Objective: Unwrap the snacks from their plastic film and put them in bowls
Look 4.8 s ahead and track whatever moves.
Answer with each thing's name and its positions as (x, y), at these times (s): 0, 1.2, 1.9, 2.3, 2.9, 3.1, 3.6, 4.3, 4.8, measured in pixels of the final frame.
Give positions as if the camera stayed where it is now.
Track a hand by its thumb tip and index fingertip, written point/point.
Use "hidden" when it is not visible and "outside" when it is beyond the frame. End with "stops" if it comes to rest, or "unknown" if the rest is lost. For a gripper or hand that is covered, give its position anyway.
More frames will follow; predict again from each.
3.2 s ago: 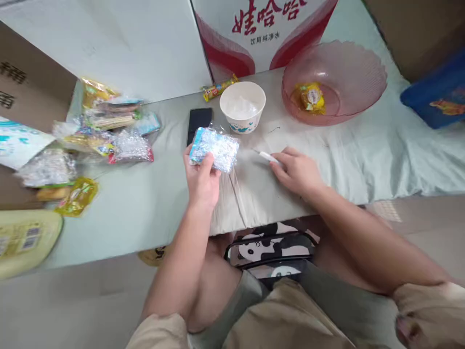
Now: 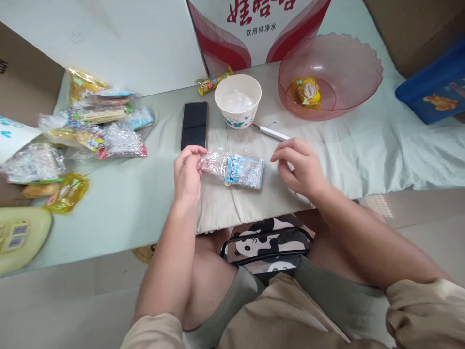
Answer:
blue snack packet: (245, 172) (247, 150) (246, 154) (246, 154) (247, 159) (246, 167) (236, 167) (239, 177) (253, 184)
red and white snack packet: hidden (248, 160) (250, 169) (250, 169) (255, 173) (257, 178) (243, 182) (239, 192) (250, 169)
clear plastic film: (232, 168) (250, 153) (249, 173) (249, 173) (246, 177) (245, 179) (238, 181) (249, 193) (251, 183)
left hand: (200, 152)/(203, 154) (196, 155)/(190, 162) (224, 191)/(223, 190) (227, 192)/(227, 185) (213, 153)/(213, 158) (218, 155)/(213, 161) (185, 145)/(182, 157) (205, 145)/(201, 159) (211, 148)/(204, 162)
right hand: (278, 162)/(266, 164) (312, 137)/(299, 136) (288, 177)/(274, 177) (290, 160)/(283, 146) (277, 169)/(270, 156) (277, 165)/(271, 146) (280, 186)/(280, 185) (284, 159)/(282, 161) (304, 121)/(299, 131)

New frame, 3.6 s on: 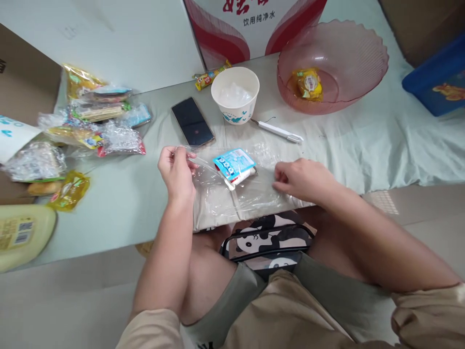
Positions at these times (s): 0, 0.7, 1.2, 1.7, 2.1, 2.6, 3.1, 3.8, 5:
blue snack packet: (235, 164) (237, 174) (251, 180) (253, 187) (252, 178) (330, 81) (300, 86) stops
red and white snack packet: (242, 178) (237, 189) (248, 165) (247, 165) (248, 164) (305, 100) (267, 75) stops
clear plastic film: (236, 177) (247, 190) (249, 180) (252, 177) (244, 174) (255, 174) (248, 178) (241, 184) (247, 181)
pink translucent bowl: (332, 67) (332, 67) (332, 67) (332, 67) (332, 67) (332, 67) (332, 67) (332, 57) (309, 77)
left hand: (182, 141)/(180, 154) (202, 142)/(199, 155) (209, 145)/(201, 159) (212, 151)/(208, 155) (199, 143)/(198, 149) (205, 147)/(205, 152) (205, 150)/(204, 156) (200, 154)/(198, 156) (210, 178)/(215, 175)
right hand: (279, 183)/(279, 182) (283, 154)/(281, 157) (304, 115)/(299, 126) (259, 175)/(253, 157) (256, 181)/(246, 162) (341, 82)/(336, 85) (272, 157)/(266, 145) (306, 101)/(311, 108) (282, 173)/(284, 176)

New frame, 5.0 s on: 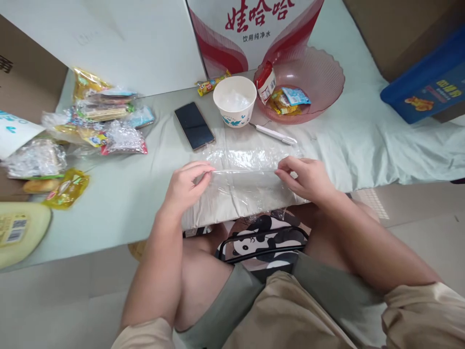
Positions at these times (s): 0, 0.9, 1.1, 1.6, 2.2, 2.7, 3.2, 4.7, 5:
clear plastic film: (245, 179) (236, 179) (231, 181) (226, 173) (220, 179) (224, 181) (222, 182) (233, 198) (236, 180)
left hand: (210, 175)/(215, 174) (188, 153)/(183, 150) (195, 157)/(191, 151) (191, 165)/(181, 142) (185, 175)/(176, 151) (185, 177)/(188, 167) (180, 180)/(183, 165) (202, 149)/(204, 160) (178, 142)/(188, 142)
right hand: (277, 171)/(280, 175) (285, 163)/(286, 154) (268, 202)/(257, 183) (268, 189)/(260, 192) (266, 205)/(263, 209) (263, 206)/(263, 211) (266, 208)/(266, 212) (244, 186)/(237, 161) (240, 178)/(246, 183)

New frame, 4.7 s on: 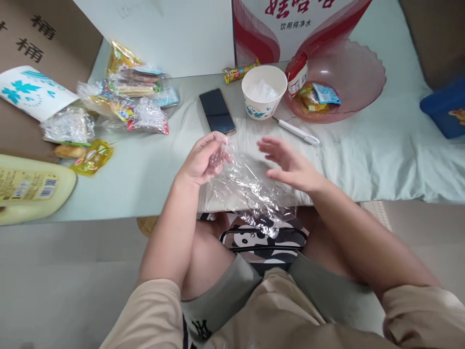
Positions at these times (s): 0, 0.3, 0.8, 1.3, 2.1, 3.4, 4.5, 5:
clear plastic film: (248, 187) (254, 170) (262, 163) (277, 158) (262, 155) (266, 164) (257, 173) (259, 178)
left hand: (227, 134)/(225, 146) (203, 124)/(211, 126) (256, 158)/(248, 157) (240, 137)/(241, 143) (249, 162)/(253, 160) (238, 163)/(240, 160) (226, 135)/(232, 135) (257, 154)/(251, 169)
right hand: (263, 176)/(258, 150) (259, 168)/(263, 174) (264, 157)/(263, 162) (280, 152)/(280, 157) (274, 162)/(283, 163) (296, 158)/(282, 167) (275, 160)/(272, 164) (272, 157)/(281, 172)

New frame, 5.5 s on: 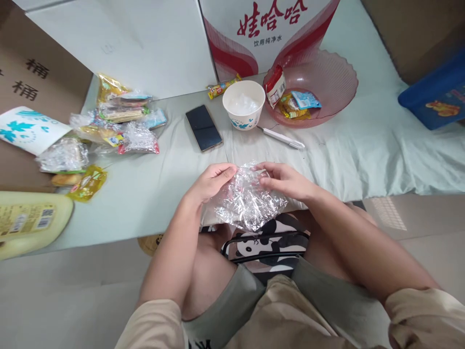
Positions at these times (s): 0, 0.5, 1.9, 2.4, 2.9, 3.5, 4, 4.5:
clear plastic film: (247, 197) (244, 168) (247, 156) (251, 171) (250, 168) (247, 167) (246, 179) (252, 160)
left hand: (239, 168)/(236, 180) (225, 165)/(220, 151) (221, 152)/(207, 151) (232, 166)/(225, 148) (236, 157)/(235, 165) (235, 157)/(233, 164) (221, 174)/(225, 174) (230, 168)/(219, 153)
right hand: (254, 184)/(251, 180) (261, 166)/(269, 173) (269, 160)/(272, 167) (266, 170)/(266, 174) (262, 159)/(269, 165) (255, 167)/(260, 175) (272, 165)/(266, 162) (267, 162)/(272, 155)

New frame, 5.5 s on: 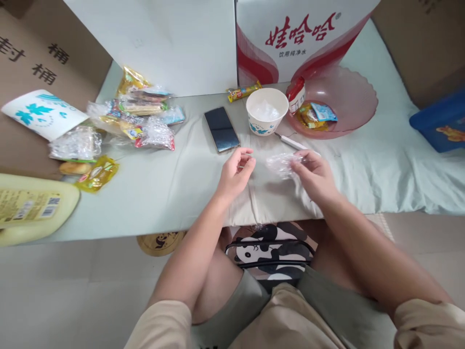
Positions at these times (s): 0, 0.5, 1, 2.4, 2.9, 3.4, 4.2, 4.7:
white utility knife: (296, 144) (296, 144) (296, 144) (296, 144) (296, 144) (296, 144) (296, 144) (292, 154)
clear plastic film: (284, 164) (263, 103) hidden (268, 113) stops
film-wrapped red and yellow snack bundle: (155, 134) (155, 134) (155, 134) (155, 134) (156, 136) (258, 143) (263, 155) (249, 150)
left hand: (258, 160)/(255, 155) (251, 157)/(251, 160) (247, 162)/(247, 172) (256, 180)/(262, 182) unknown
right hand: (292, 162)/(296, 162) (265, 102)/(263, 98) unknown

